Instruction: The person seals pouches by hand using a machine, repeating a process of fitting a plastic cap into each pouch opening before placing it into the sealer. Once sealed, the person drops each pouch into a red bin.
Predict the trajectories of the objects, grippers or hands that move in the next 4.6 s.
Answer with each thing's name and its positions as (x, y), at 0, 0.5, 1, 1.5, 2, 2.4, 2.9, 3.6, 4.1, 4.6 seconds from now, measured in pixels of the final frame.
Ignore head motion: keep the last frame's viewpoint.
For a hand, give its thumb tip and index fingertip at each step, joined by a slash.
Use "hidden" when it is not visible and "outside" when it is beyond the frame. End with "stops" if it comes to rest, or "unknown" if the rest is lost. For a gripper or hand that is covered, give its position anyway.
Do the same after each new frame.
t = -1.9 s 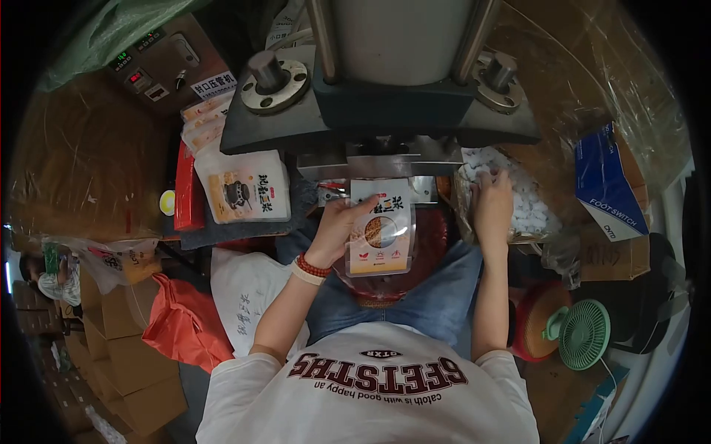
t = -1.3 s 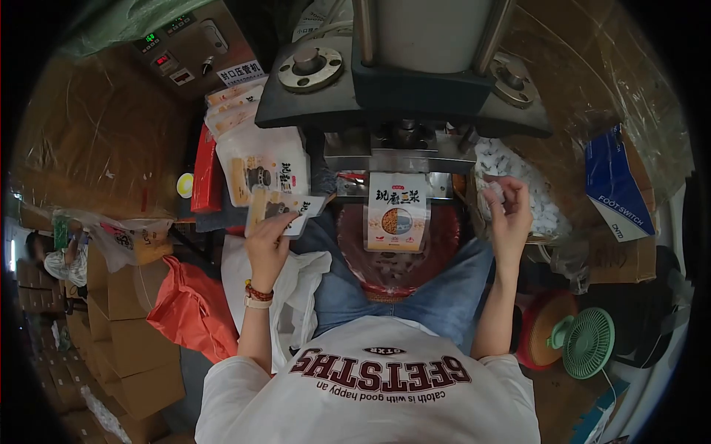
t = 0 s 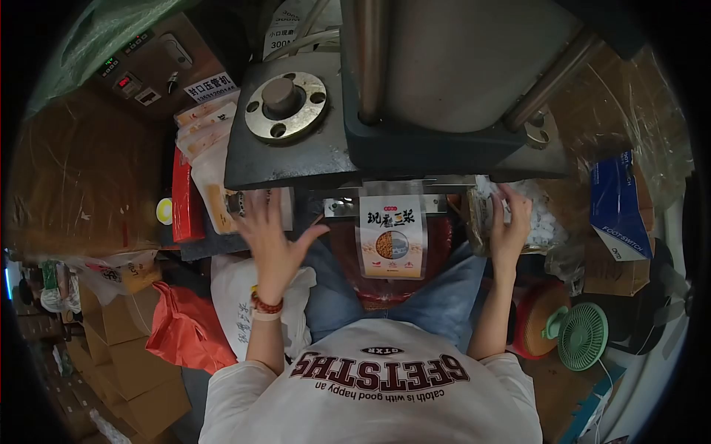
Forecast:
printed soy milk pouch: (251, 208) (313, 272) (393, 257) (390, 240) (390, 240) hidden hidden hidden hidden hidden
printed soy milk pouch: hidden (250, 206) (250, 206) (251, 207) (313, 265) (387, 262) (390, 230) hidden hidden hidden
printed soy milk pouch: hidden hidden hidden hidden (252, 210) (252, 210) (250, 211) (379, 288) (395, 249) (392, 247)
printed soy milk pouch: hidden hidden hidden hidden hidden hidden hidden (253, 211) (253, 211) (269, 240)
white plastic spout cap: (498, 193) (358, 285) (392, 201) (392, 203) (392, 206) hidden hidden hidden hidden hidden
white plastic spout cap: hidden hidden hidden hidden (363, 274) (387, 200) hidden hidden hidden hidden
white plastic spout cap: hidden hidden hidden hidden hidden hidden (497, 187) (390, 270) hidden hidden
left hand: (312, 221)/(285, 191) (305, 283)/(323, 256) (387, 231)/(393, 235) (290, 236)/(268, 198) (308, 282)/(329, 258) (389, 236)/(392, 241) (307, 225)/(280, 192) (366, 286)/(373, 271) (382, 215)/(387, 214) (270, 263)/(285, 240)
right hand: (492, 202)/(495, 189) (369, 283)/(368, 271) (491, 217)/(500, 198) (484, 202)/(485, 184) (382, 292)/(369, 276) (487, 227)/(493, 208) (495, 198)/(498, 186) (390, 286)/(391, 252) (478, 199)/(485, 184) (415, 271)/(420, 248)

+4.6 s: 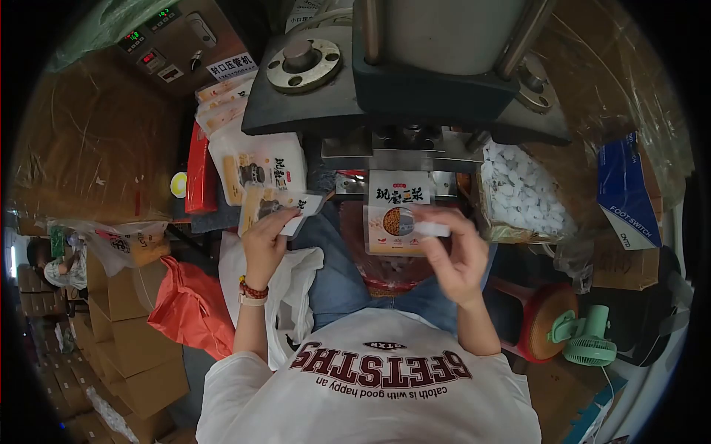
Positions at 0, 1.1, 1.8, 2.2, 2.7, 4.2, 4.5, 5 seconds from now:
printed soy milk pouch: (279, 211) (398, 212) (398, 212) hidden hidden hidden hidden hidden
printed soy milk pouch: (262, 170) (262, 170) (365, 255) (395, 220) (398, 211) hidden hidden hidden
printed soy milk pouch: hidden hidden (266, 175) (266, 175) (278, 196) (405, 205) (405, 205) hidden
printed soy milk pouch: hidden hidden hidden hidden (259, 167) (276, 212) (333, 234) (399, 224)
white plastic spout cap: hidden hidden hidden hidden (529, 178) hidden (401, 172) hidden
white plastic spout cap: hidden hidden hidden hidden hidden (436, 219) (359, 246) (399, 169)
left hand: (279, 236)/(295, 213) (336, 194)/(312, 168) (364, 265)/(376, 248) (395, 188)/(401, 189) (283, 226)/(281, 193) (276, 236)/(288, 211) (317, 253)/(336, 231) (398, 196)/(403, 199)
right hand: (421, 240)/(427, 216) (496, 189)/(499, 179) (398, 270)/(392, 249) (495, 182)/(503, 166) (523, 178)/(525, 180) (433, 233)/(442, 210) (367, 262)/(365, 242) (506, 187)/(516, 168)

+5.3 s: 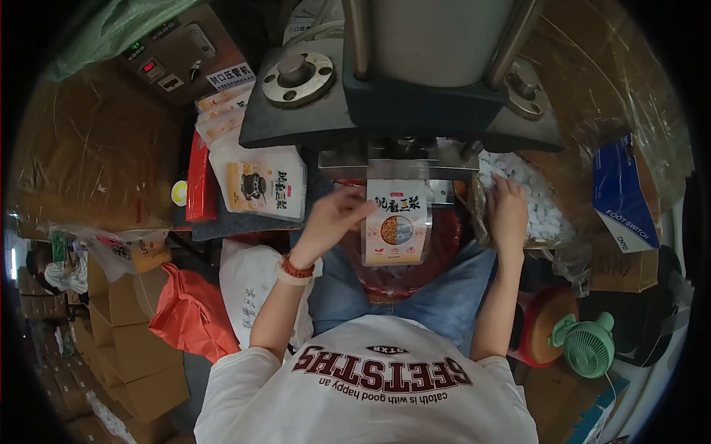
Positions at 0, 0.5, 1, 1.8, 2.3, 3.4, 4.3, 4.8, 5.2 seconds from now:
printed soy milk pouch: (263, 185) (282, 232) (385, 261) (393, 220) (393, 220) hidden hidden hidden hidden
printed soy milk pouch: hidden (264, 190) (264, 190) (267, 193) (335, 246) (395, 220) hidden hidden hidden
printed soy milk pouch: hidden hidden hidden hidden (261, 189) (280, 215) (396, 230) (393, 219) (393, 219)
printed soy milk pouch: hidden hidden hidden hidden hidden (263, 184) (263, 184) (277, 207) (324, 239)
white plastic spout cap: hidden (497, 182) (404, 252) hidden hidden hidden hidden hidden hidden
white plastic spout cap: hidden hidden hidden (499, 203) (374, 264) hidden hidden hidden hidden
white plastic spout cap: hidden hidden hidden hidden hidden (481, 198) hidden hidden (396, 185)
white plastic spout cap: hidden hidden hidden hidden hidden hidden hidden (501, 188) (375, 248)
left hand: (372, 206)/(368, 198) (281, 249)/(290, 233) (385, 266)/(391, 253) (286, 218)/(276, 188) (328, 263)/(346, 244) (277, 243)/(288, 219) (390, 198)/(397, 205) (279, 234)/(287, 210) (321, 255)/(336, 238)
right hand: (491, 192)/(496, 176) (494, 190)/(499, 181) (395, 281)/(401, 253) (489, 215)/(493, 194) (366, 271)/(366, 248) (478, 199)/(479, 186) (487, 183)/(492, 176) (502, 194)/(505, 181) (375, 255)/(380, 240)

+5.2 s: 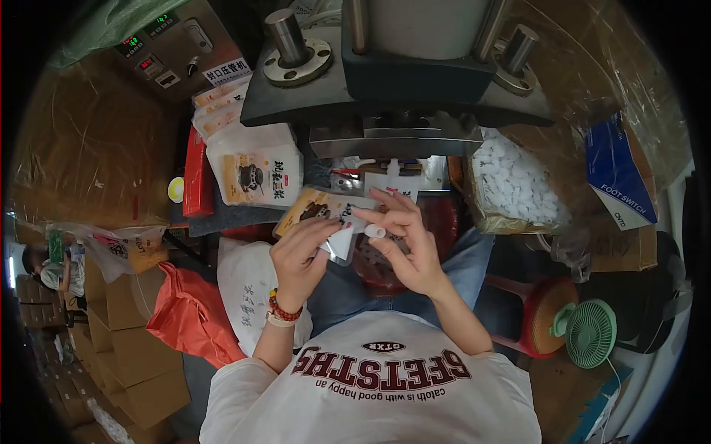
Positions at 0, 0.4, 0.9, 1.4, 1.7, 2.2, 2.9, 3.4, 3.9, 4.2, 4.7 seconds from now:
printed soy milk pouch: (323, 222) (388, 231) (391, 214) (394, 208) hidden hidden hidden hidden hidden hidden hidden
printed soy milk pouch: (260, 175) (260, 175) (260, 175) (282, 212) (341, 209) (396, 215) (391, 200) (391, 200) hidden hidden hidden
printed soy milk pouch: hidden hidden hidden (260, 174) (260, 174) (260, 174) (276, 210) (388, 231) (392, 213) (392, 203) (392, 203)
printed soy milk pouch: hidden hidden hidden hidden hidden hidden (261, 171) (261, 171) (261, 171) (274, 202) (331, 239)
white plastic spout cap: (374, 231) (392, 186) hidden hidden hidden hidden hidden hidden hidden hidden hidden
white plastic spout cap: hidden hidden hidden hidden (392, 234) (391, 167) hidden hidden hidden hidden hidden
white plastic spout cap: hidden hidden hidden hidden hidden hidden (458, 202) (399, 204) hidden hidden hidden
white plastic spout cap: hidden hidden hidden hidden hidden hidden hidden hidden hidden (483, 177) (449, 196)
left hand: (320, 243)/(334, 224) (380, 218)/(382, 223) (376, 195)/(375, 195) (280, 238)/(289, 217) (337, 239)/(351, 219) (385, 191)/(392, 199) (273, 237)/(284, 213) (372, 243)/(376, 231) (377, 195)/(379, 191) (273, 230)/(281, 204) (322, 250)/(339, 231)
right hand: (374, 238)/(379, 222) (441, 204)/(457, 181) (487, 178)/(487, 167) (487, 185)/(483, 171) (401, 246)/(398, 224) (487, 183)/(497, 167) (453, 211)/(452, 191) (398, 225)/(403, 197) (484, 182)/(488, 171) (479, 187)/(482, 167) (385, 252)/(374, 238)

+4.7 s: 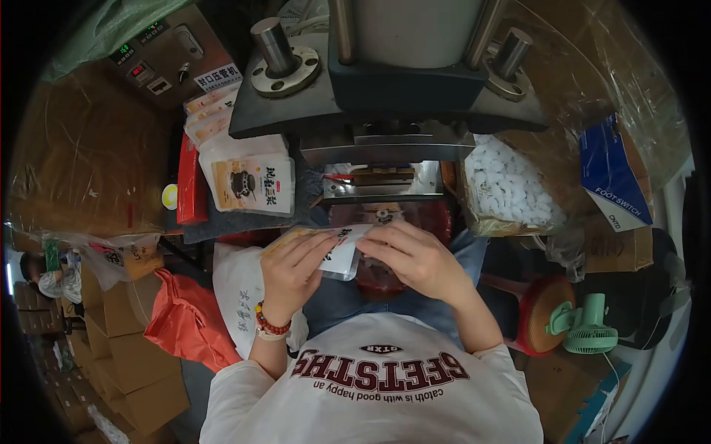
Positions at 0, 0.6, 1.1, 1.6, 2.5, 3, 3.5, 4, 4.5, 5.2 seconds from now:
printed soy milk pouch: (323, 246) (373, 239) (386, 220) (387, 207) hidden hidden hidden hidden hidden hidden
printed soy milk pouch: (252, 184) (252, 184) (252, 184) (266, 221) (388, 221) (383, 217) (383, 217) hidden hidden hidden
printed soy milk pouch: hidden hidden hidden (251, 179) (251, 179) (257, 192) (323, 240) (388, 227) (385, 215) (385, 215)
printed soy milk pouch: hidden hidden hidden hidden hidden hidden (251, 181) (251, 181) (251, 182) (333, 247)
white plastic spout cap: (441, 201) (394, 228) hidden hidden hidden hidden hidden hidden hidden hidden
white plastic spout cap: hidden hidden hidden (492, 179) (384, 169) hidden hidden hidden hidden hidden
white plastic spout cap: hidden hidden hidden hidden hidden (489, 174) (436, 172) (383, 171) hidden hidden
white plastic spout cap: hidden hidden hidden hidden hidden hidden hidden hidden (487, 174) (383, 239)
left hand: (315, 257)/(332, 238) (367, 248)/(371, 238) (377, 191)/(383, 198) (262, 250)/(277, 225) (383, 192)/(388, 197) (282, 225)/(272, 193) (318, 256)/(336, 233) (384, 197)/(390, 197) (306, 206)/(282, 172) (333, 259)/(349, 240)
right hand: (378, 259)/(367, 245) (401, 238)/(394, 218) (481, 191)/(483, 177) (487, 185)/(492, 176) (485, 181)/(496, 166) (484, 182)/(487, 170) (375, 264)/(358, 242) (479, 187)/(493, 163) (482, 183)/(483, 172) (399, 256)/(374, 232)

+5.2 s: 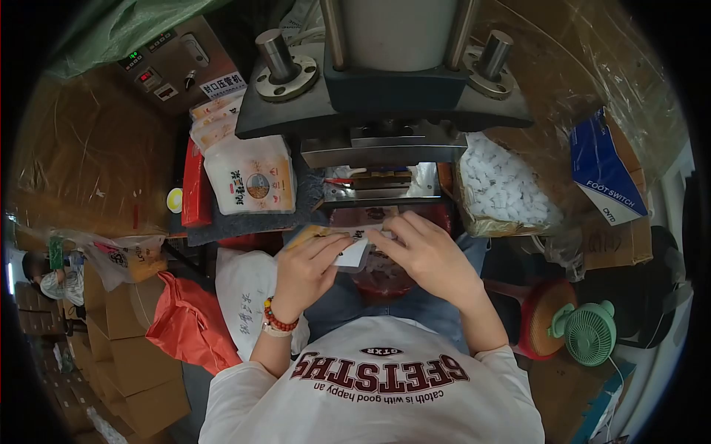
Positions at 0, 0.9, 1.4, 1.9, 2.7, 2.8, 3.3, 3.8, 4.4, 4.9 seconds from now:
printed soy milk pouch: (332, 244) (361, 217) (361, 217) (361, 217) hidden hidden hidden hidden hidden hidden
printed soy milk pouch: hidden hidden hidden (201, 172) (250, 183) (249, 184) (288, 220) (346, 241) (385, 241) (385, 218)
stack of printed pouches: (251, 178) (251, 178) (240, 177) (200, 178) (249, 180) stops
white plastic spout cap: (379, 235) (358, 204) (342, 181) hidden hidden hidden hidden hidden hidden hidden
white plastic spout cap: hidden hidden hidden hidden hidden hidden (486, 186) (393, 262) (383, 190) hidden
left hand: (332, 258)/(348, 240) (323, 183)/(312, 180) (288, 164)/(248, 140) (166, 199)/(161, 186) (275, 165)/(261, 145) (275, 169)/(254, 152) (290, 247)/(296, 229) (335, 266)/(354, 248) (379, 222)/(383, 229) (318, 194)/(283, 166)
right hand: (396, 254)/(371, 230) (328, 430)/(298, 440) (321, 389)/(292, 399) (384, 313)/(373, 308) (477, 193)/(482, 185) (479, 196)/(486, 193) (487, 195)/(486, 181) (396, 273)/(398, 257) (438, 206)/(455, 181) (480, 206)/(483, 199)

